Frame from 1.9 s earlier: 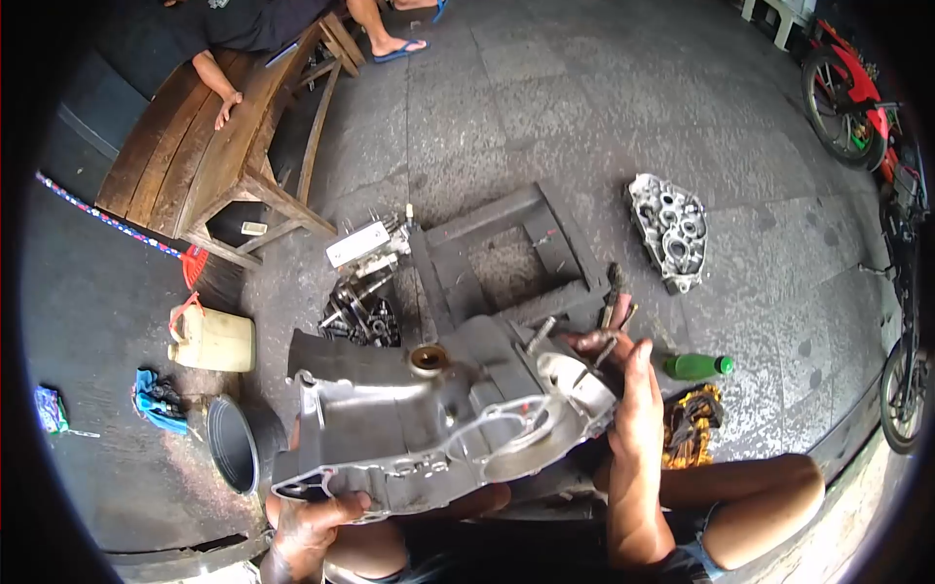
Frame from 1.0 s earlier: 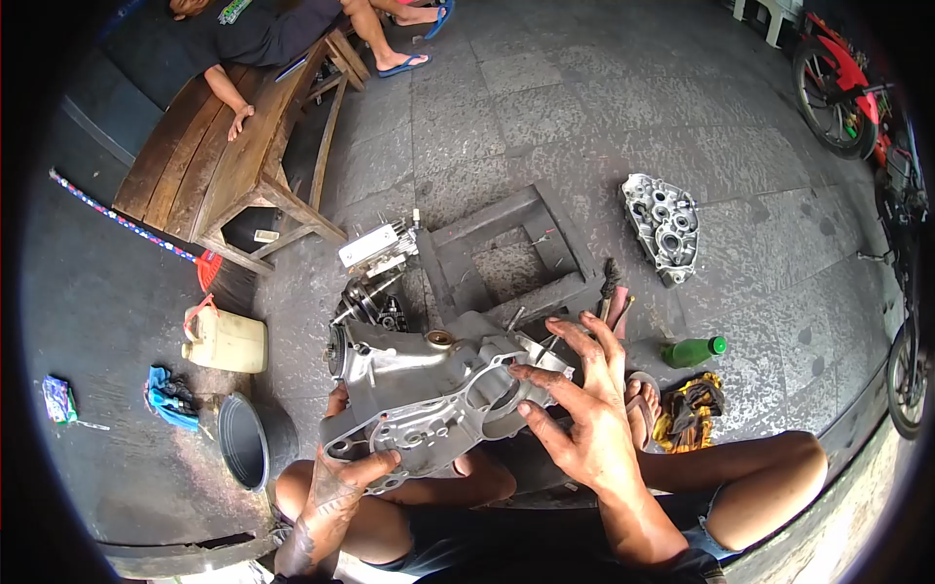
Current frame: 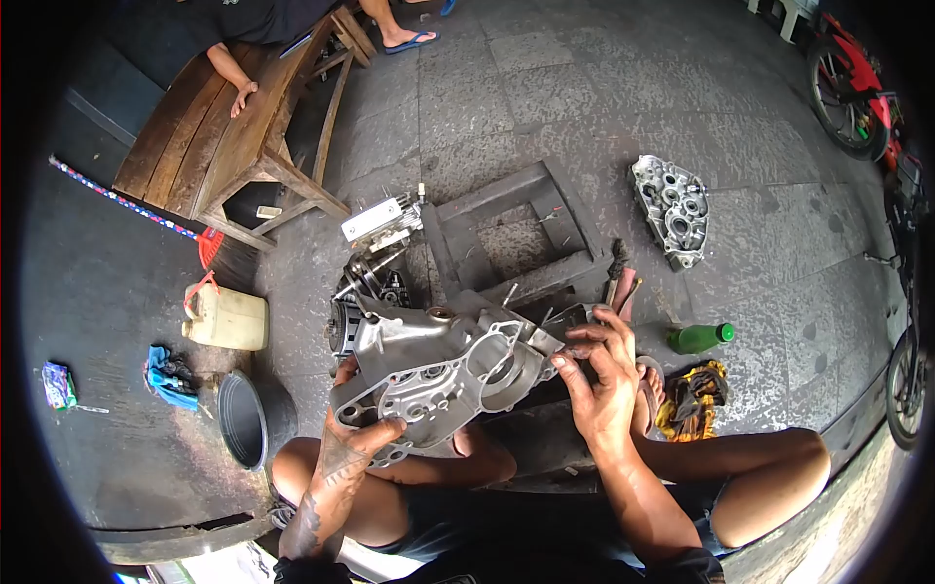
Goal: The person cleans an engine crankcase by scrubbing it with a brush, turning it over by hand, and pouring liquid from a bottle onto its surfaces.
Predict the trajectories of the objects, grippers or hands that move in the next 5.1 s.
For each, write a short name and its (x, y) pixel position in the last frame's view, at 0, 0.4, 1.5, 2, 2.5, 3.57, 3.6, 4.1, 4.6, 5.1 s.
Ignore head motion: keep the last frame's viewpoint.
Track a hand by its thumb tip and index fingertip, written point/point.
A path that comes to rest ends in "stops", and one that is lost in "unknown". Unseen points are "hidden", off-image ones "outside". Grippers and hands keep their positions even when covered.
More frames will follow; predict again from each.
silver engine crankcase half with studs: (438, 377) (442, 375) (453, 377) (453, 383) (500, 390) (517, 298) (517, 293) (536, 277) (531, 267) (532, 256)
left hand: (403, 426)/(369, 352) (399, 428)/(365, 354) (395, 424)/(373, 369) (398, 434)/(384, 382) (461, 455)/(448, 425) (502, 366)/(510, 354) (503, 360)/(510, 348) (515, 333)/(522, 324) (520, 323)/(533, 310) (515, 311)/(533, 310)
right hand: (565, 355)/(576, 354) (561, 343)/(571, 333) (576, 339)/(581, 339) (587, 332)/(559, 341) (630, 318)/(602, 345) (564, 175)/(574, 202) (561, 170)/(572, 197) (632, 188)/(624, 202) (641, 262)/(641, 271) (617, 292)/(629, 294)

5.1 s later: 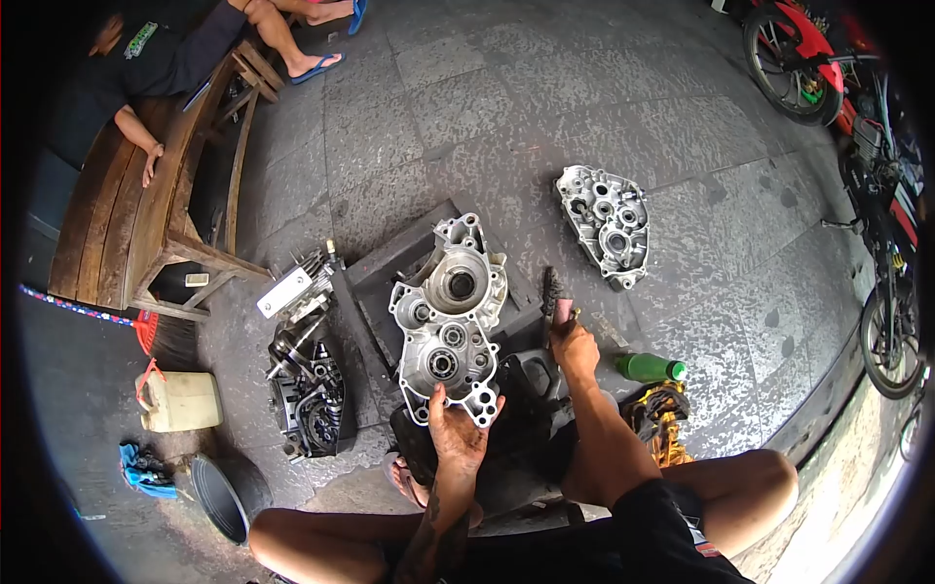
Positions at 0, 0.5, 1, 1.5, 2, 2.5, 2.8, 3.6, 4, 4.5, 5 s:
wooden-handled wire brush: (549, 302) (551, 292) (542, 426) (522, 450) (518, 450) (504, 445) (504, 446) (493, 430) (492, 443) (498, 453) (501, 452)
green plastic bottle: (649, 368) (649, 368) (649, 368) (654, 358) (591, 443) (527, 466) (516, 474) (539, 459) (536, 456) (532, 461) (528, 461)
left hand: (438, 387)/(461, 375) (472, 421)/(496, 403) (519, 404)/(538, 401) (492, 422)/(520, 421) (474, 418)/(487, 415) (457, 423)/(481, 414) (458, 421)/(478, 412) (461, 421)/(467, 417) (459, 428)/(461, 424) (459, 424)/(465, 421) (467, 422)/(482, 412)
right hand: (554, 327)/(568, 325) (543, 325)/(565, 318) (556, 444)/(571, 431) (627, 361)/(657, 344) (646, 446)/(641, 408) (587, 467)/(591, 435) (580, 477)/(585, 445) (604, 463)/(608, 434) (597, 463)/(601, 431) (593, 469)/(596, 436) (590, 470)/(592, 435)

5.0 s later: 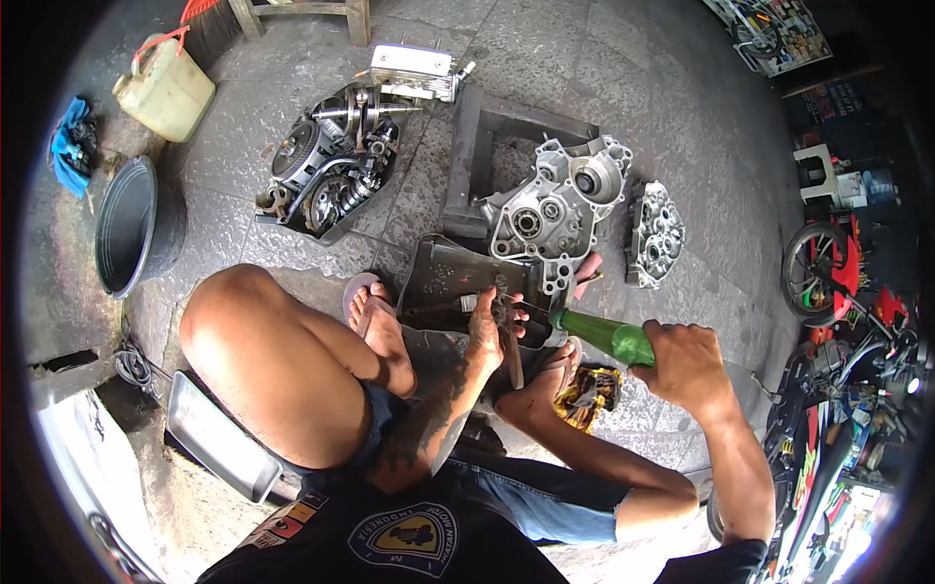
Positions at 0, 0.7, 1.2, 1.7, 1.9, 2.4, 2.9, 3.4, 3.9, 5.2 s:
wooden-handled wire brush: (508, 333) (510, 324) (511, 325) (510, 325) (511, 325) (505, 320) (506, 314) (509, 315) (506, 315) (492, 304)
left hand: (501, 287)/(512, 288) (489, 286)/(511, 283) (492, 286)/(514, 284) (495, 286)/(516, 282) (493, 286)/(511, 281) (481, 283)/(485, 274) (483, 285)/(482, 279) (503, 288)/(482, 281) (495, 287)/(478, 280) (483, 282)/(458, 277)
right hand: (638, 372)/(656, 344) (643, 373)/(661, 350) (647, 361)/(666, 337) (649, 358)/(666, 332) (645, 365)/(664, 340) (643, 372)/(661, 348) (643, 361)/(660, 334) (643, 357)/(659, 329) (642, 361)/(660, 334) (613, 363)/(624, 325)

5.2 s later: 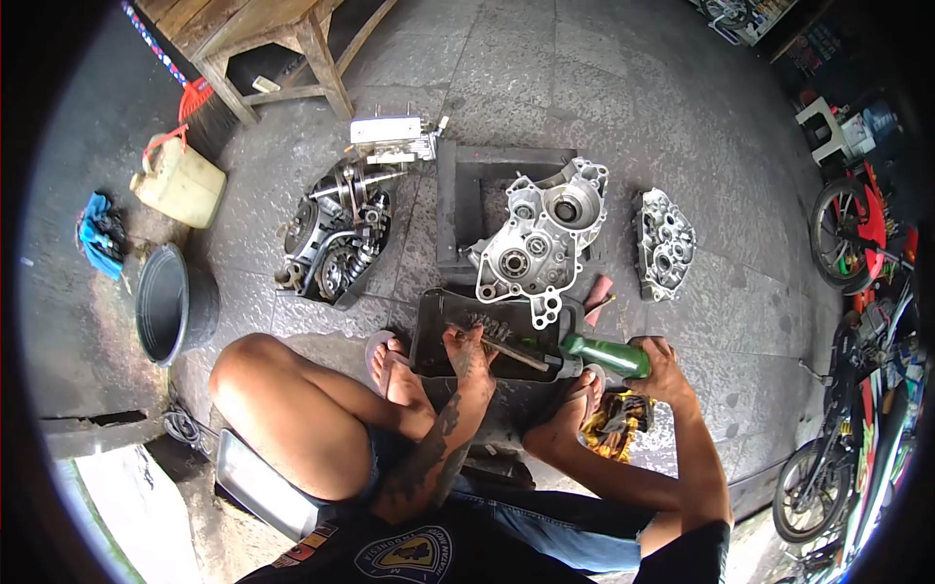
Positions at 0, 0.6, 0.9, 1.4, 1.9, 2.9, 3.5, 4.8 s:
wooden-handled wire brush: (497, 345) (500, 343) (504, 345) (515, 339) (568, 358) (603, 155) (615, 180) (607, 182)
green plastic bottle: (611, 356) (644, 337) stops
left hand: (484, 325)/(462, 324) (489, 320)/(461, 309) (500, 321)/(471, 302) (496, 327)/(470, 315) (541, 363)/(522, 338) (567, 300)/(564, 289) (588, 254)/(580, 221) (585, 238)/(576, 222)
right hand: (629, 385)/(635, 344) (616, 337)/(641, 333) (626, 359)/(652, 353) (526, 358)/(536, 354) (564, 392)/(584, 373) (613, 189)/(609, 158) (625, 219)/(622, 187) (616, 203)/(603, 173)

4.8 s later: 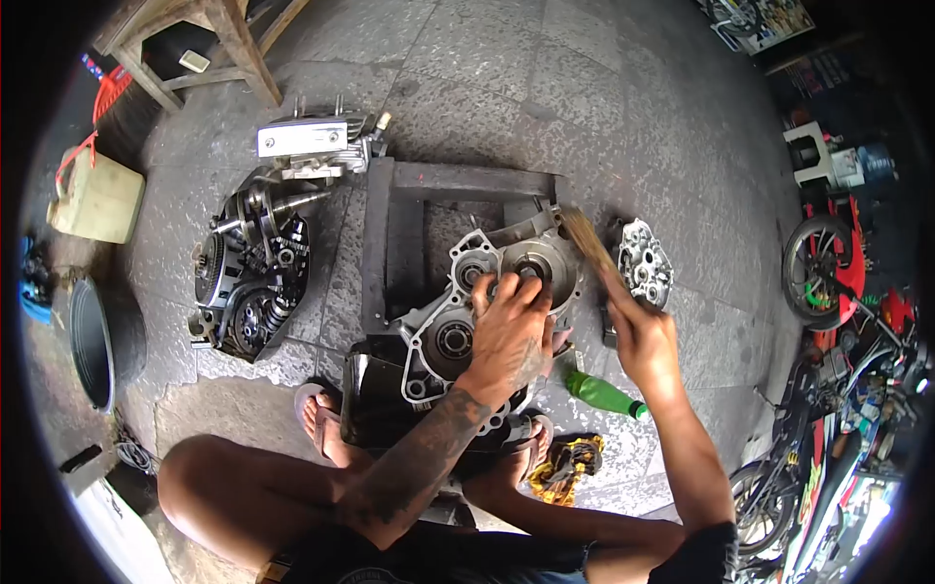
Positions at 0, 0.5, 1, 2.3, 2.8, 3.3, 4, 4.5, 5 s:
wooden-handled wire brush: (596, 255) (548, 182) (606, 246) (590, 199) (615, 222) (566, 190) (557, 188) (610, 272) (588, 235)
left hand: (553, 321)/(544, 296) (555, 325)/(545, 295) (547, 330)/(550, 297) (549, 330)/(553, 298) (546, 330)/(552, 298) (552, 334)/(550, 300) (552, 328)/(551, 299) (560, 339)/(548, 308) (560, 338)/(548, 310)
right hand: (603, 284)/(594, 247) (584, 245)/(573, 208) (619, 286)/(606, 250) (610, 263)/(605, 228) (620, 275)/(620, 238) (585, 243)/(577, 207) (587, 257)/(580, 218) (616, 304)/(608, 271) (604, 282)/(598, 245)

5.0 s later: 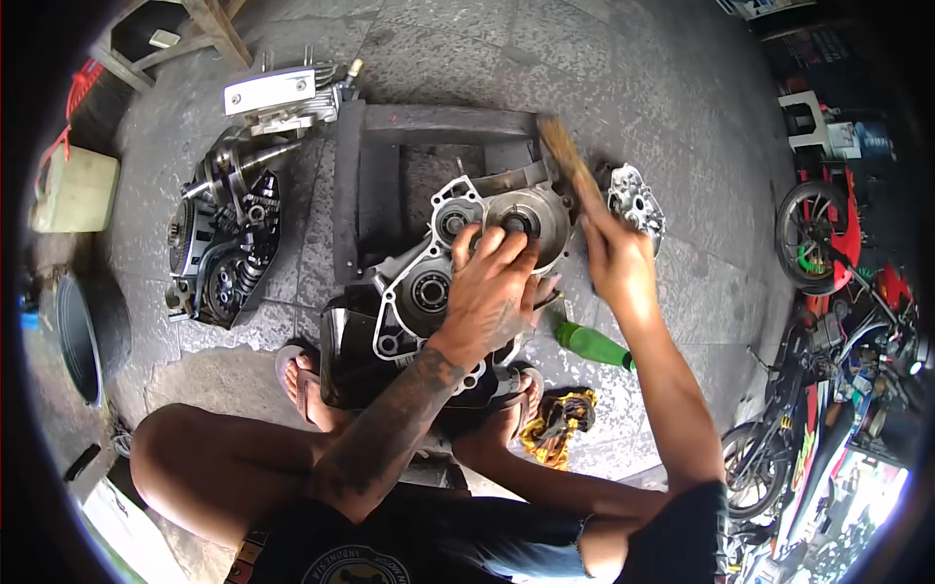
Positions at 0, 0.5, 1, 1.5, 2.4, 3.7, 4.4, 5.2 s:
silver engine crankcase half with studs: (470, 267) (469, 274) (488, 284) (483, 325) (500, 319) (401, 394) (391, 424) (403, 433)
wooden-handled wire brush: (573, 168) (657, 319) (695, 432) (556, 432) (656, 470) (639, 434) (655, 458) (655, 458)
green plastic bottle: (592, 345) (592, 345) (592, 345) (592, 345) (592, 345) (592, 345) (581, 321) (575, 414)
left hand: (545, 280)/(532, 251) (527, 277)/(536, 248) (495, 251)/(455, 176) (475, 274)/(458, 257) (464, 332)/(461, 279) (337, 398)/(331, 364) (355, 416)/(373, 361) (362, 425)/(391, 370)
right hand: (593, 220)/(584, 178) (583, 265)/(593, 218) (596, 307)/(610, 274) (549, 331)/(562, 302) (563, 393)/(597, 382) (554, 356)/(561, 349) (584, 351)/(612, 327) (603, 427)/(611, 403)

